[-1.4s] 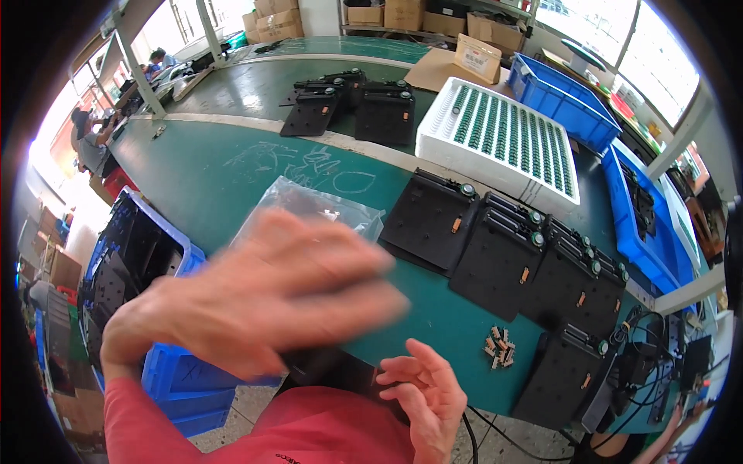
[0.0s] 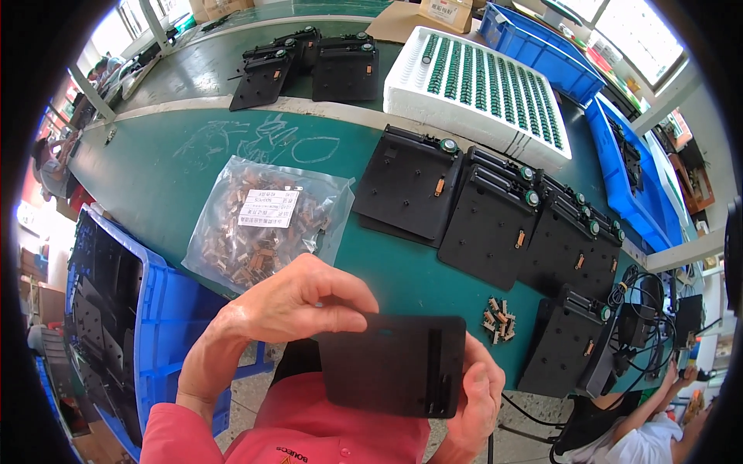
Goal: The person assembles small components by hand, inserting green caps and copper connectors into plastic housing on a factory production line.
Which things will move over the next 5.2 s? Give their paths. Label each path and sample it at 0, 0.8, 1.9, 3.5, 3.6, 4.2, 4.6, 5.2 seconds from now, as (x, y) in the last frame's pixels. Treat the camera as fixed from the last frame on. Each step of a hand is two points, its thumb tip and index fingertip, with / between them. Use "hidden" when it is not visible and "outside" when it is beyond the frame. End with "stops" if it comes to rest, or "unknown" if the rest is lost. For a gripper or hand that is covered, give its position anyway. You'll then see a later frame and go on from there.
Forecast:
black plastic housing plate: (392, 364) (379, 377) (385, 318) (380, 305) stops
left hand: (359, 328)/(367, 314) (365, 369)/(391, 374) (356, 381)/(368, 358) (366, 70)/(371, 57) (377, 65)/(381, 54) (415, 64)/(418, 59) (412, 65)/(414, 58) (414, 57)/(413, 53)
right hand: (472, 363)/(444, 326) (424, 369)/(450, 321) (436, 317)/(456, 292) (434, 320)/(437, 314) (433, 322)/(437, 315) (425, 332)/(429, 323) stops

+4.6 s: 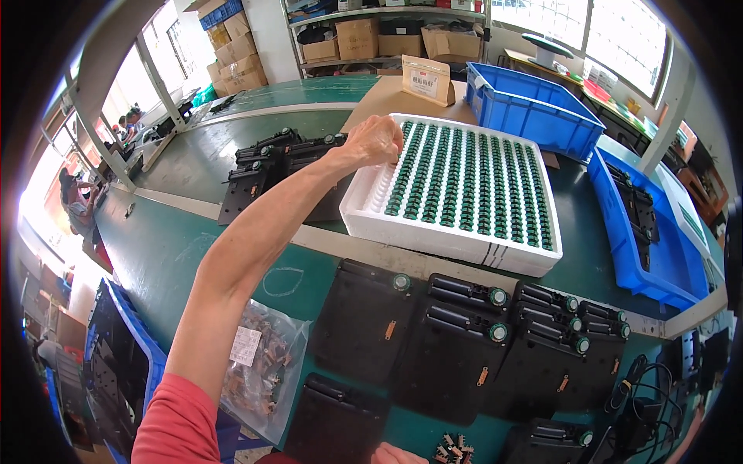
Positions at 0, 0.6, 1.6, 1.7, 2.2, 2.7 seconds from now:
small round green cap: hidden (394, 155) (388, 441) (383, 443) (369, 442) (360, 433)
left hand: (389, 161)/(392, 152) (389, 152)/(388, 148) (375, 442)/(375, 433) (369, 450)/(368, 440) (353, 448)/(374, 435) (349, 438)/(361, 425)
right hand: (381, 457)/(380, 452) (382, 458)/(382, 452) (392, 460)/(404, 442) (387, 455)/(396, 438) (377, 445)/(383, 430) (372, 436)/(379, 423)

